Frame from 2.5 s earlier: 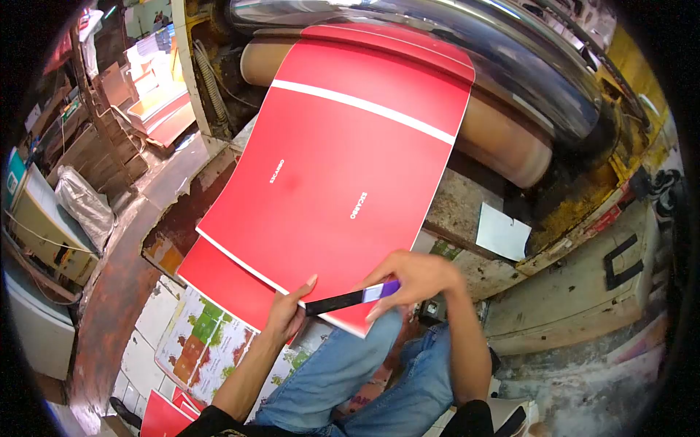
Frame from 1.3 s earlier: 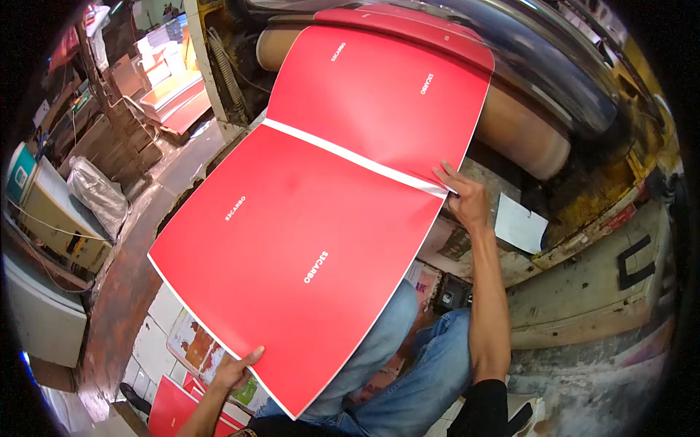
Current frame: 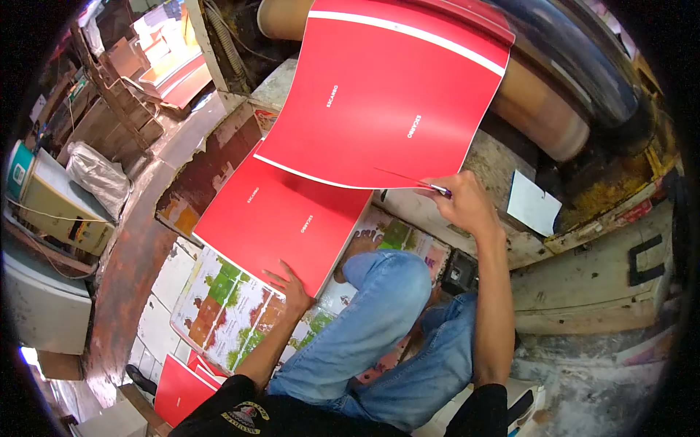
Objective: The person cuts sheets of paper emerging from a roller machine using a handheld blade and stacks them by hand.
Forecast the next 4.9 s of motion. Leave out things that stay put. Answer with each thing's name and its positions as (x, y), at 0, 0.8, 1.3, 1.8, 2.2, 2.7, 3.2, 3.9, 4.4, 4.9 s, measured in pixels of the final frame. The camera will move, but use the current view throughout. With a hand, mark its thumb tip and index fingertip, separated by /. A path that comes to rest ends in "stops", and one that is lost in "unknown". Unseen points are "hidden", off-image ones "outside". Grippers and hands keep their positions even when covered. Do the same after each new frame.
blade with purple handle: (424, 185) (493, 151) (502, 150) (488, 149) (483, 137) (458, 126) (460, 116) (425, 175) (508, 106) (496, 134)
red printed sheet: (282, 224) hidden hidden hidden hidden hidden (367, 131) hidden hidden hidden
red printed sheet: (377, 109) (336, 172) (332, 191) (331, 191) (323, 199) (302, 222) (279, 232) (265, 161) hidden hidden
red printed sheet: (416, 20) (416, 20) (416, 20) (416, 20) (421, 8) (430, 23) (417, 28) (395, 73) (357, 141) (332, 181)
left hand: (318, 295)/(278, 263) (305, 272)/(304, 256) (283, 295)/(282, 278) (276, 299)/(276, 283) (267, 301)/(266, 287) (241, 315)/(240, 304) (246, 298)/(249, 296) (336, 166)/(362, 171) (318, 247)/(315, 239) (289, 286)/(288, 274)
right hand: (435, 194)/(423, 182) (497, 143)/(489, 139) (505, 137)/(497, 138) (488, 140)/(481, 143) (486, 129)/(486, 113) (475, 133)/(457, 113) (472, 124)/(468, 120) (443, 177)/(443, 181) (513, 86)/(502, 101) (495, 115)/(490, 136)

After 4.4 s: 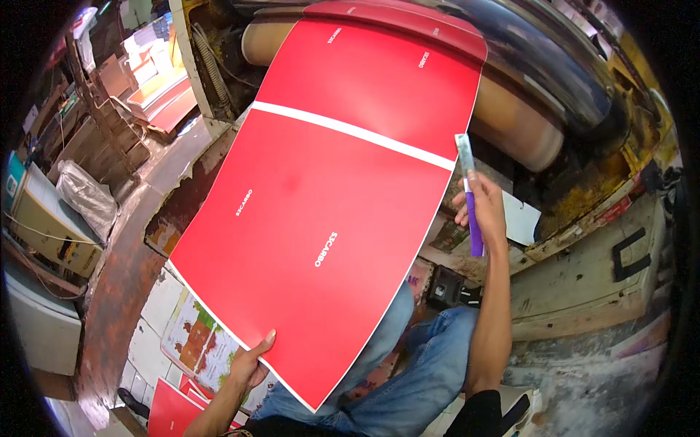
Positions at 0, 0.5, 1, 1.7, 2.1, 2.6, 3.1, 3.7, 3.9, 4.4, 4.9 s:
blade with purple handle: (469, 192) (449, 226) (420, 246) (395, 239) (379, 258) (331, 353) (455, 213) (419, 214) (419, 207) (405, 235) (371, 278)
red printed sheet: (306, 235) (287, 268) (272, 294) (252, 261) (252, 269) (200, 271) (200, 271) (200, 271) (200, 271) hidden hidden
red printed sheet: (374, 85) (374, 85) (346, 132) (309, 159) (291, 184) (293, 215) (287, 249) (276, 281) (247, 300) (250, 253) (230, 269)
red printed sheet: hidden hidden hidden (323, 94) (323, 94) (323, 94) (323, 94) (323, 120) (321, 130) (294, 156) (274, 196)
left hand: (270, 335)/(272, 322) (250, 362)/(251, 347) (235, 384)/(232, 370) (247, 303)/(242, 301) (302, 320)/(261, 291) (259, 291)/(277, 279) (250, 343)/(249, 327) (236, 364)/(233, 351) (208, 371)/(204, 355) (246, 301)/(241, 295) (315, 299)/(306, 275)
right hand: (478, 170)/(464, 184) (450, 206)/(443, 227) (431, 237)/(414, 216) (411, 250)/(396, 234) (393, 262)/(379, 249) (351, 343)/(333, 333) (455, 199)/(454, 189) (434, 217)/(417, 194) (430, 213)/(414, 201) (408, 237)/(394, 223) (378, 280)/(370, 268)

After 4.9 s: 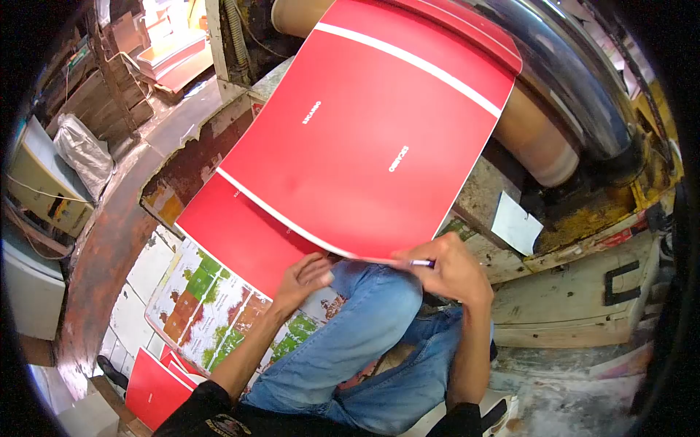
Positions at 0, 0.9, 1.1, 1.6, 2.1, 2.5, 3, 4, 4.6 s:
blade with purple handle: (402, 262) (489, 186) (492, 189) (464, 203) (457, 184) (437, 220) (421, 229) (488, 195) (451, 191)
red printed sheet: (355, 147) (326, 199) (319, 217) (305, 241) (259, 271) (248, 235) (254, 236) hidden hidden
red printed sheet: (421, 38) (421, 38) (421, 38) (406, 78) (387, 90) (367, 111) (371, 137) (320, 208) (291, 241)
red printed sheet: hidden hidden hidden hidden hidden hidden (419, 41) (419, 41) (403, 81)
left hand: (333, 279)/(320, 253) (290, 312)/(289, 295) (283, 323)/(279, 304) (258, 351)/(254, 327) (210, 361)/(210, 343) (238, 297)/(234, 294) (283, 286)/(238, 269) (269, 307)/(270, 294) (241, 337)/(235, 318)
right hand: (409, 265)/(402, 251) (492, 170)/(490, 165) (499, 176)/(495, 169) (469, 194)/(475, 175) (463, 197)/(454, 181) (441, 221)/(430, 207) (431, 238)/(422, 225) (493, 178)/(487, 175) (465, 198)/(455, 174)

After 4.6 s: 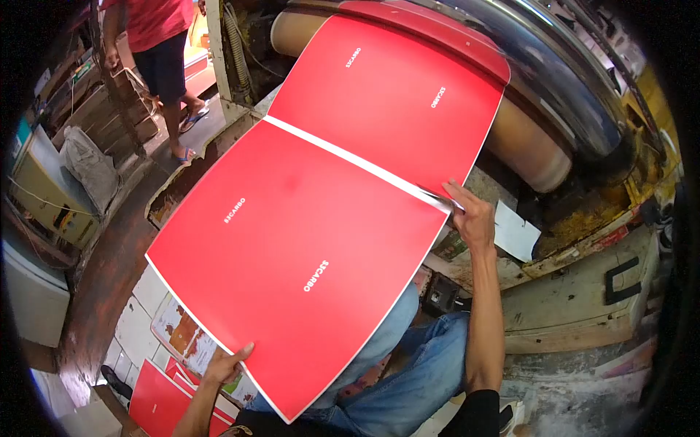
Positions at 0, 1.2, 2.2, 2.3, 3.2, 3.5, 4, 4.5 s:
blade with purple handle: (444, 201) (424, 242) (486, 190) (478, 199) (471, 218) (435, 231) (423, 230) (423, 254)
red printed sheet: (293, 253) (259, 248) hidden hidden hidden hidden hidden hidden
red printed sheet: (392, 98) (370, 146) (328, 210) (324, 215) (297, 266) (284, 281) (258, 257) (266, 251)
red printed sheet: hidden (425, 70) (425, 70) (425, 70) (425, 70) (400, 127) (391, 139) (397, 170)
left hand: (247, 345)/(241, 327) (238, 293)/(237, 287) (282, 305)/(273, 285) (278, 316)/(274, 294) (240, 355)/(231, 331) (223, 363)/(213, 340) (236, 316)/(229, 306) (311, 317)/(267, 283)
right hand: (458, 207)/(447, 184) (434, 244)/(421, 231) (488, 174)/(483, 172) (479, 184)/(473, 184) (464, 231)/(470, 222) (446, 233)/(434, 215) (437, 235)/(429, 221) (427, 256)/(414, 245)

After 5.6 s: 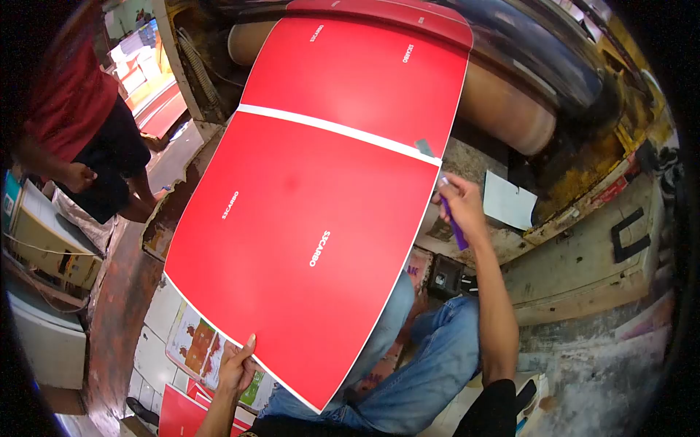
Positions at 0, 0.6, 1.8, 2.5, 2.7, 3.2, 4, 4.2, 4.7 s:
blade with purple handle: (445, 197) (427, 193) (365, 275) (465, 147) (456, 165) (449, 160) (413, 199) (410, 214) (393, 267)
red printed sheet: (295, 238) (262, 286) (221, 263) hidden hidden hidden hidden hidden hidden
red printed sheet: (355, 79) (348, 99) (314, 149) (311, 200) (307, 213) (289, 245) (278, 239) (277, 243) (273, 258)
red printed sheet: hidden hidden (340, 43) (340, 43) (340, 43) (372, 56) (445, 137) (444, 144) (424, 161)
left hand: (249, 337)/(248, 321) (220, 372)/(214, 357) (294, 256)/(307, 239) (286, 306)/(282, 290) (280, 320)/(275, 301) (259, 356)/(251, 339) (268, 285)/(251, 279) (295, 303)/(259, 287) (337, 297)/(329, 257)
right hand: (440, 182)/(435, 177) (435, 197)/(415, 176) (381, 281)/(383, 266) (463, 129)/(458, 129) (454, 151)/(449, 151) (460, 164)/(443, 139) (442, 213)/(436, 203) (434, 222)/(431, 217) (420, 261)/(420, 259)

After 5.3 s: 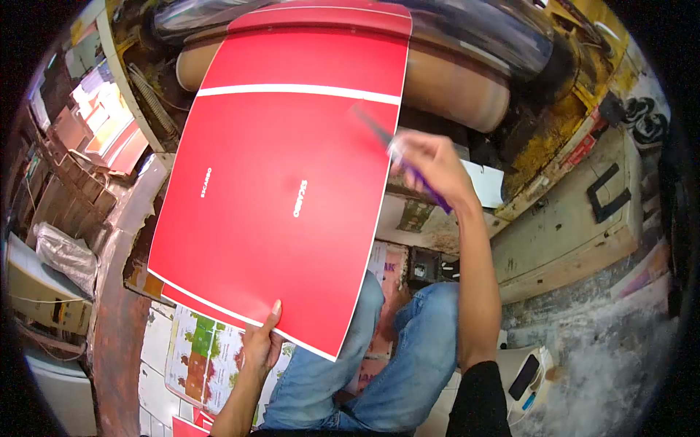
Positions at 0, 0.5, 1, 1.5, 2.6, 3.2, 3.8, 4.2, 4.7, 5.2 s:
blade with purple handle: (400, 156) (399, 153) (373, 169) (357, 184) (321, 292) (406, 139) (389, 191) (368, 184) (360, 172) (364, 181)
red printed sheet: (273, 202) (267, 239) (249, 276) (224, 287) (187, 296) stops
red printed sheet: (306, 60) (306, 60) (284, 98) (250, 128) (228, 186) (252, 220) (252, 257) (249, 279) (248, 280) (222, 289)
red printed sheet: hidden hidden hidden hidden (235, 72) (235, 72) (235, 72) (242, 116) (291, 86) (263, 115)
left hand: (275, 308)/(271, 293) (262, 344)/(255, 326) (234, 379)/(225, 360) (227, 344)/(221, 336) (239, 276)/(269, 256) (260, 316)/(259, 302) (247, 354)/(245, 338) (238, 371)/(229, 355) (225, 375)/(202, 354) (219, 359)/(210, 347)
right hand: (403, 149)/(391, 147) (394, 155)/(392, 151) (389, 173)/(367, 152) (361, 192)/(358, 179) (342, 283)/(335, 272) (405, 124)/(400, 121) (382, 177)/(376, 179) (382, 181)/(362, 157) (378, 174)/(356, 164) (362, 184)/(347, 175)

